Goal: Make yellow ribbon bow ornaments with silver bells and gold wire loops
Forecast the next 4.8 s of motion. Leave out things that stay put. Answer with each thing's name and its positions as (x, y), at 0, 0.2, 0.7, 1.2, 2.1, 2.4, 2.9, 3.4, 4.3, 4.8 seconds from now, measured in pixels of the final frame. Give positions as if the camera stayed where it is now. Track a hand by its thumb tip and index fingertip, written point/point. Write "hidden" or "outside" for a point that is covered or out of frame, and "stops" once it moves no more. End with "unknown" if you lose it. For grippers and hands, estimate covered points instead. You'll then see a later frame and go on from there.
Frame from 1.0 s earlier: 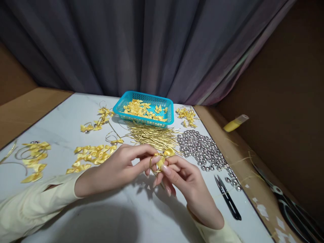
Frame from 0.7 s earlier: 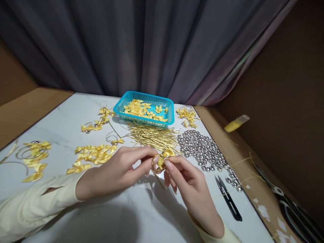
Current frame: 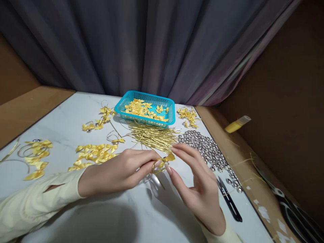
yellow ribbon bow with gold wire loop: (163, 163) (162, 164) (161, 165) (163, 165) (160, 173) (161, 172) (160, 173) stops
left hand: (170, 162)/(176, 166) (171, 161)/(174, 168) (169, 157)/(171, 168) (171, 161)/(173, 170) (175, 168)/(178, 178) (174, 167)/(178, 175) (177, 170)/(177, 179) (176, 171)/(177, 179) (176, 165)/(178, 177) (175, 169)/(177, 178)
right hand: (188, 167)/(187, 152) (188, 168)/(183, 157) (189, 167)/(184, 164) (188, 170)/(183, 164) (186, 171)/(181, 170) (189, 169)/(182, 170) (186, 169)/(181, 168) (186, 170)/(182, 170) stops

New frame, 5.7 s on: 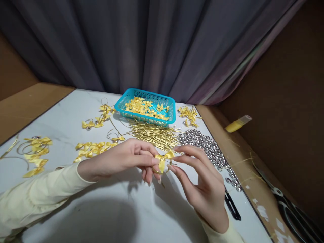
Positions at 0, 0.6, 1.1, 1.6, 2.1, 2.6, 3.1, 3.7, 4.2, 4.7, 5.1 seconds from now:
yellow ribbon bow with gold wire loop: (163, 161) (162, 161) (163, 164) (163, 166) (163, 168) (163, 167) (163, 170) (158, 164) (152, 177) (151, 173) (155, 175)
left hand: (178, 160)/(175, 166) (176, 160)/(173, 165) (178, 164)/(173, 171) (178, 163)/(173, 169) (178, 165)/(173, 174) (177, 164)/(174, 170) (178, 169)/(171, 174) (174, 161)/(168, 172) (166, 170)/(168, 177) (169, 172)/(159, 177) (169, 176)/(163, 180)
right hand: (191, 165)/(190, 163) (187, 168)/(182, 174) (185, 173)/(178, 178) (183, 178)/(176, 180) (186, 179)/(179, 184) (188, 178)/(180, 181) (184, 178)/(176, 185) (182, 178)/(177, 183) (168, 164)/(177, 170) (176, 153)/(180, 171) (199, 134)/(201, 152)

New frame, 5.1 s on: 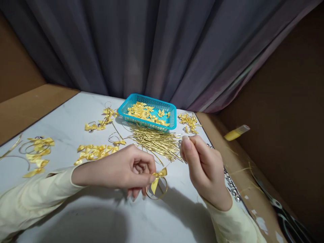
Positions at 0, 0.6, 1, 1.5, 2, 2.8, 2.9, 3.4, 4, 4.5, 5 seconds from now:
yellow ribbon bow with gold wire loop: (157, 180) (160, 179) (160, 175) (157, 175) (158, 175) (163, 168) (163, 167) (164, 167) (165, 174) (163, 178) (164, 178)
left hand: (171, 182)/(165, 186) (175, 178)/(166, 183) (174, 174)/(171, 179) (172, 164)/(166, 175) (171, 165)/(167, 175) (170, 161)/(177, 166) (170, 160)/(177, 164) (169, 158)/(177, 163) (176, 166)/(170, 181) (176, 178)/(166, 190) (176, 177)/(166, 192)
right hand: (201, 143)/(203, 160) (193, 156)/(185, 166) (186, 179)/(186, 177) (186, 176)/(180, 180) (182, 175)/(184, 182) (190, 173)/(185, 173) (191, 173)/(185, 173) (193, 171)/(183, 168) (192, 175)/(182, 175) (190, 182)/(178, 181) (187, 180)/(183, 183)

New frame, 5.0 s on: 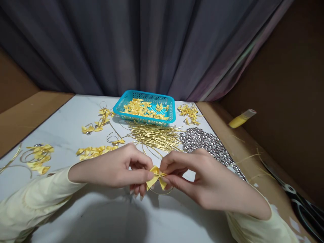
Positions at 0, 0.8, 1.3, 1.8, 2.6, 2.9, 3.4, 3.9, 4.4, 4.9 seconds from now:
yellow ribbon bow with gold wire loop: (157, 178) (157, 179) (156, 181) (155, 180) (157, 163) (155, 158) (154, 151) (157, 150) (154, 146) (154, 149)
left hand: (171, 175)/(160, 192) (164, 178)/(155, 191) (168, 181)/(157, 191) (163, 181)/(154, 191) (167, 163)/(162, 179) (168, 159)/(161, 177) (167, 154)/(161, 175) (168, 155)/(168, 175) (168, 151)/(158, 169) (169, 152)/(154, 172)
right hand: (183, 177)/(178, 181) (185, 167)/(182, 175) (180, 180)/(181, 183) (189, 173)/(192, 177) (204, 178)/(190, 174) (176, 169)/(178, 180) (170, 160)/(170, 183) (172, 160)/(172, 182) (175, 160)/(171, 170) (177, 158)/(174, 155)

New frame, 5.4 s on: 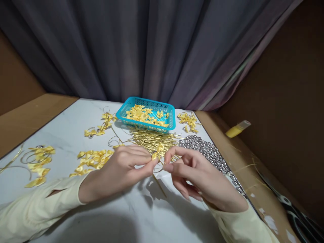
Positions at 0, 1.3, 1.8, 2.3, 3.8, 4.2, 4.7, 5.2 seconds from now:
left hand: (172, 158)/(159, 178) (169, 161)/(158, 177) (170, 161)/(158, 177) (170, 162)/(162, 175) (171, 156)/(172, 168) (168, 154)/(168, 165) (168, 153)/(165, 166) (168, 155)/(166, 163)
right hand: (178, 166)/(182, 168) (178, 158)/(175, 154) (179, 159)/(176, 160) (180, 159)/(177, 159) (191, 148)/(187, 150) (192, 144)/(191, 145) (192, 141)/(186, 139) (180, 156)/(180, 149)

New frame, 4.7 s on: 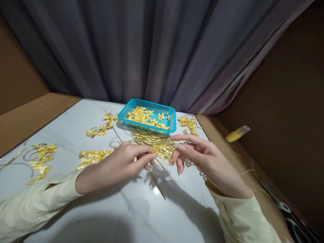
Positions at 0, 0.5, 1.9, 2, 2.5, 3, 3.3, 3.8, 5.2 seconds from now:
yellow ribbon bow with gold wire loop: (158, 151) (159, 153) (159, 166) (159, 167) (159, 170) (161, 166) (164, 165) (165, 165) (166, 168)
left hand: (170, 154)/(166, 167) (170, 156)/(168, 164) (174, 173)/(166, 181) (175, 174)/(166, 182) (170, 172)/(174, 164) (165, 170)/(168, 166) (171, 167)/(174, 166) (168, 161)/(175, 165) (171, 166)/(174, 172)
right hand: (194, 143)/(188, 141) (182, 158)/(182, 151) (178, 166)/(175, 167) (178, 168)/(176, 169) (179, 170)/(177, 173) (181, 165)/(181, 167) (184, 165)/(183, 169) (186, 167)/(184, 167) (193, 171)/(188, 171)

